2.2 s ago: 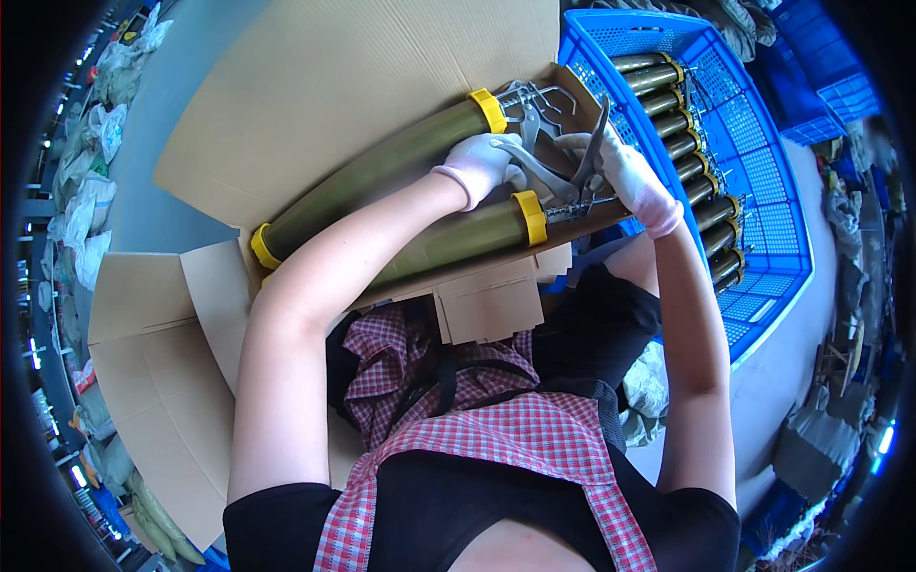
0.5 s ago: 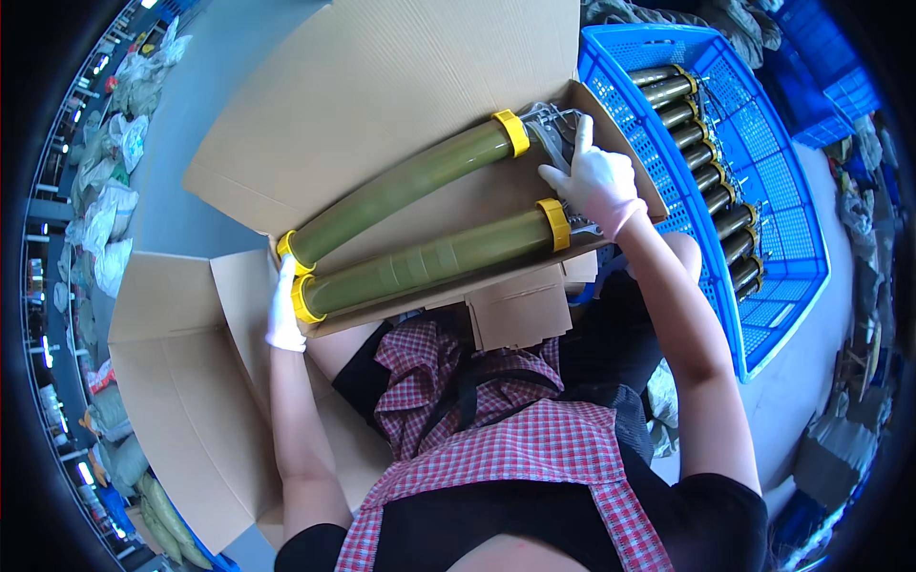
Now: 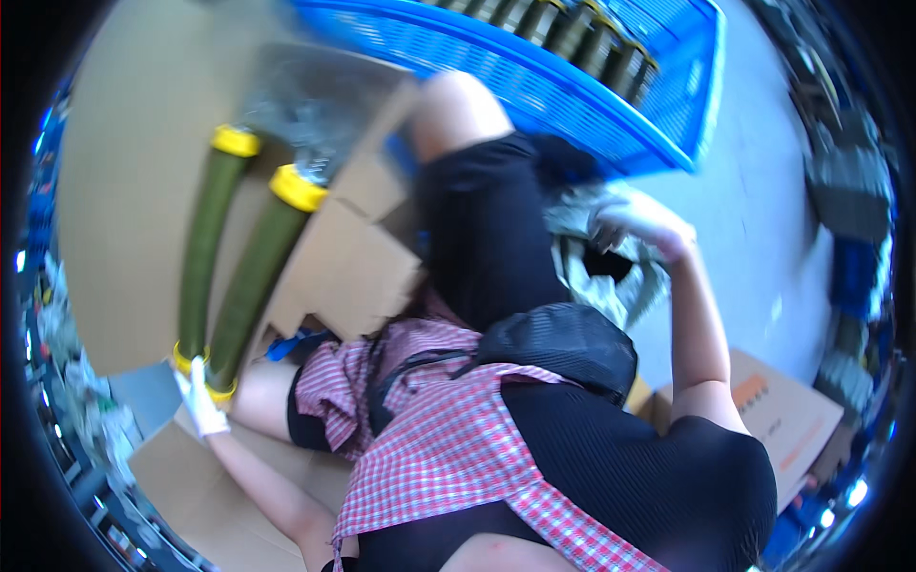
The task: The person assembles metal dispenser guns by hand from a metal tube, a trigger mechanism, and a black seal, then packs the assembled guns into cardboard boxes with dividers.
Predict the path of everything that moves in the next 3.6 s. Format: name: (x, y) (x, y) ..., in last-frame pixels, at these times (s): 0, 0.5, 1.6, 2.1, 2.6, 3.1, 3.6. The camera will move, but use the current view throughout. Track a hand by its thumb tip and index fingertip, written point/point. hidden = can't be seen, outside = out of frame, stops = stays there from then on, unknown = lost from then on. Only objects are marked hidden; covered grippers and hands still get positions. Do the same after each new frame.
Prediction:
cardboard packing box: (250, 222) (223, 222) (223, 222) (223, 222) (223, 222) (241, 251) (248, 243)
black cone nozzle: hidden hidden (423, 226) (486, 242) hidden hidden hidden
black cone nozzle: hidden hidden hidden (686, 217) (253, 222) hidden hidden
left hand: (196, 358)/(180, 352) (142, 367)/(127, 360) (455, 239)/(454, 225) (492, 266)/(475, 232) (83, 274)/(55, 279) (220, 399)/(185, 379) (230, 393)/(193, 382)
right hand: (592, 223)/(586, 238) (556, 263)/(558, 252) (571, 260)/(573, 256) (676, 233)/(681, 229) (241, 185)/(254, 159) (400, 98)/(370, 41) (399, 80)/(376, 34)

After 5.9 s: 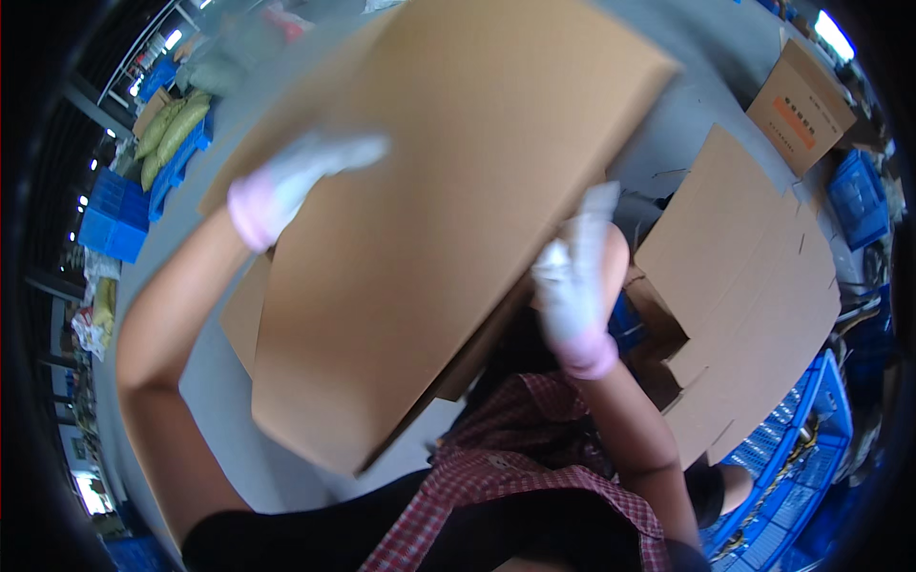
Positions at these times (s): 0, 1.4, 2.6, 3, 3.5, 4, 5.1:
cardboard packing box: (444, 222) (435, 199) (568, 268) stops
cardboard packing box: (737, 286) (737, 286) (753, 340) (738, 344) (738, 364) (748, 358) (752, 346)
left hand: (396, 152)/(423, 136) (449, 228)/(457, 188) (702, 376)/(711, 360) (683, 353)/(694, 362) (670, 382)/(694, 375) (673, 401)/(699, 382) (667, 342)/(706, 324)
right hand: (515, 257)/(555, 207) (479, 279)/(474, 262) (722, 385)/(738, 368) (713, 405)/(723, 399) (679, 448)/(705, 421) (707, 426)/(734, 414) (757, 430)/(762, 417)

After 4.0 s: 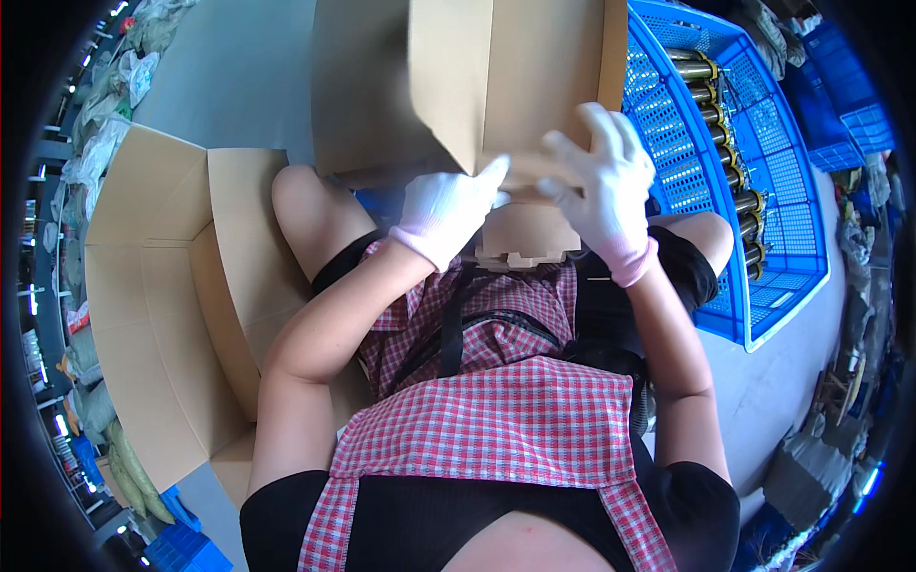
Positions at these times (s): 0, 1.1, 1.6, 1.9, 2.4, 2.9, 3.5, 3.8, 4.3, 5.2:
cardboard packing box: (530, 86) (527, 69) (507, 58) (522, 114) (518, 81) (501, 79) (508, 82) (537, 59) (523, 66) (575, 81)
olive dispenser gun with yellow caps: hidden hidden hidden hidden hidden hidden hidden (770, 255) (728, 263) (546, 64)
left hand: (503, 201)/(502, 161) (428, 177)/(444, 121) (434, 140)/(425, 138) (420, 185)/(416, 186) (437, 191)/(431, 173) (506, 181)/(529, 158) (465, 245)/(461, 242) (582, 200)/(563, 196) (481, 185)/(479, 170) (562, 84)/(545, 49)
right hand: (554, 180)/(558, 141) (624, 118)/(617, 103) (583, 121)/(579, 107) (612, 221)/(582, 184) (587, 145)/(582, 140) (569, 125)/(577, 106) (554, 132)/(561, 107) (726, 171)/(724, 160) (737, 248)/(727, 250) (561, 176)/(557, 139)

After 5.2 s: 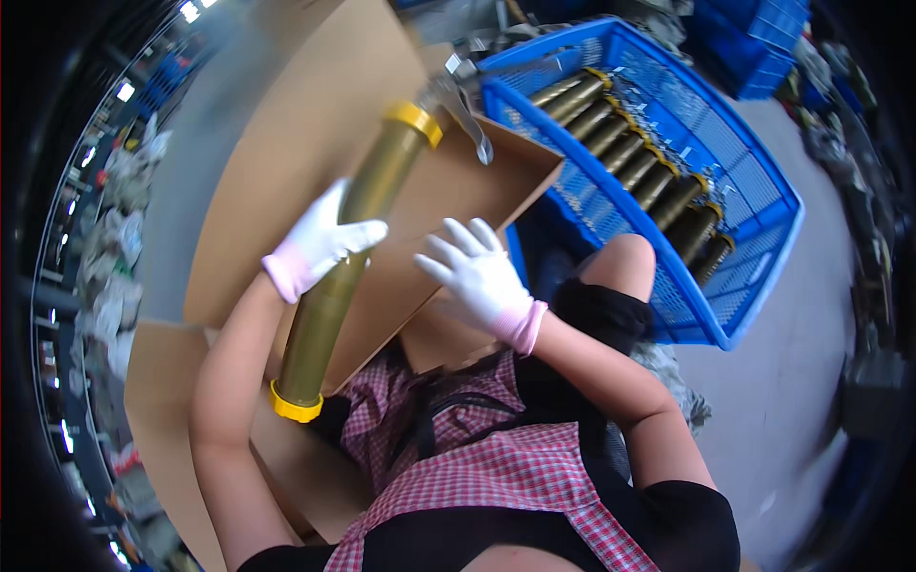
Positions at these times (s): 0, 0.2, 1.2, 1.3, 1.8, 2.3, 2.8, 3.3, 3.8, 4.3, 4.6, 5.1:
cardboard packing box: (408, 214) (373, 229) (351, 232) stops
olive dispenser gun with yellow caps: (355, 236) (351, 267) (354, 243) (352, 242) (337, 238) stops
olive dispenser gun with yellow caps: hidden hidden (571, 106) (575, 101) (668, 256) (614, 337) (593, 336) (458, 162) (397, 287) (405, 287) (406, 280) (370, 266)
left hand: (390, 230)/(380, 196) (386, 253)/(378, 226) (425, 270)/(440, 231) (426, 264)/(439, 225) (501, 124)/(498, 61) (685, 93)/(655, 42) (647, 87)/(624, 37) (449, 230)/(464, 160) (380, 320)/(379, 290) (445, 202)/(458, 197) (445, 205)/(454, 206) (362, 285)/(351, 248)
right hand: (444, 289)/(425, 263) (430, 301)/(431, 297) (534, 120)/(560, 138) (563, 102)/(566, 114) (627, 369)/(558, 333) (760, 15)/(712, 1) outside outside (452, 177)/(486, 155) (417, 194)/(461, 163) (425, 178)/(454, 129) (671, 288)/(658, 282)

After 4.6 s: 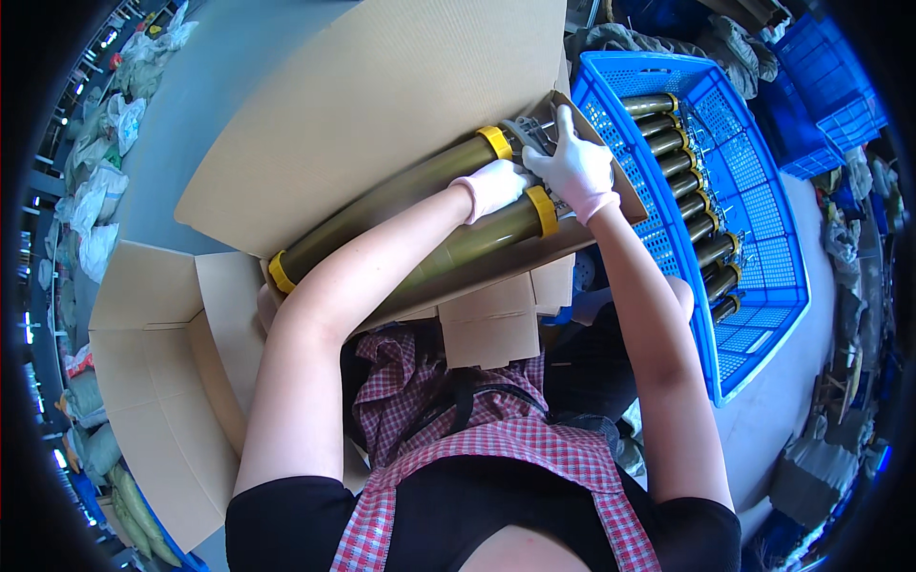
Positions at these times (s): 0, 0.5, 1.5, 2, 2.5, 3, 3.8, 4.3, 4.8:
cardboard packing box: (408, 186) (408, 186) (408, 186) (408, 186) (408, 186) (408, 186) (445, 217) (450, 208) (448, 209)
olive dispenser gun with yellow caps: (458, 250) (437, 229) (437, 229) (437, 229) (437, 229) (437, 229) hidden hidden hidden
black cone nozzle: hidden hidden hidden (619, 323) (483, 252) (470, 193) hidden hidden hidden
black cone nozzle: hidden hidden hidden (752, 356) (557, 272) (495, 186) hidden hidden hidden
left hand: (524, 186)/(528, 189) (418, 245)/(418, 201) (482, 255)/(500, 220) (624, 360)/(617, 352) (523, 273)/(524, 282) (473, 216)/(446, 203) (349, 320)/(340, 276) (295, 308)/(287, 252) (338, 320)/(313, 293)
right hand: (522, 155)/(567, 116) (700, 344)/(692, 335) (636, 437)/(636, 432) (764, 369)/(820, 358) (545, 288)/(546, 248) (493, 221)/(485, 143) (629, 222)/(620, 164) (633, 235)/(631, 193) (637, 226)/(634, 195)

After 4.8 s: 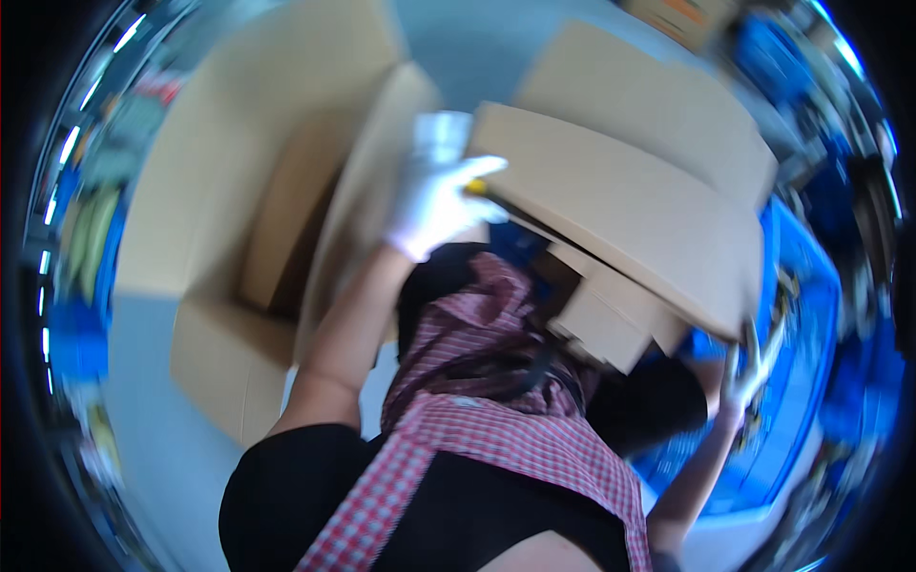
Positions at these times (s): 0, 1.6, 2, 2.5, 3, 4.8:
cardboard packing box: (630, 214) (287, 267) (336, 247) (370, 205) (354, 223) hidden
cardboard packing box: (658, 107) (658, 107) (658, 107) (658, 107) (658, 107) (648, 202)
left hand: (490, 218)/(490, 179) (257, 190)/(284, 196) (331, 199)/(351, 213) (378, 227)/(369, 205) (413, 191)/(422, 179) (572, 261)/(610, 279)
right hand: (734, 338)/(748, 315) (307, 292)/(343, 199) (337, 275)/(341, 199) (385, 261)/(387, 254) (533, 174)/(541, 132) (616, 296)/(625, 263)

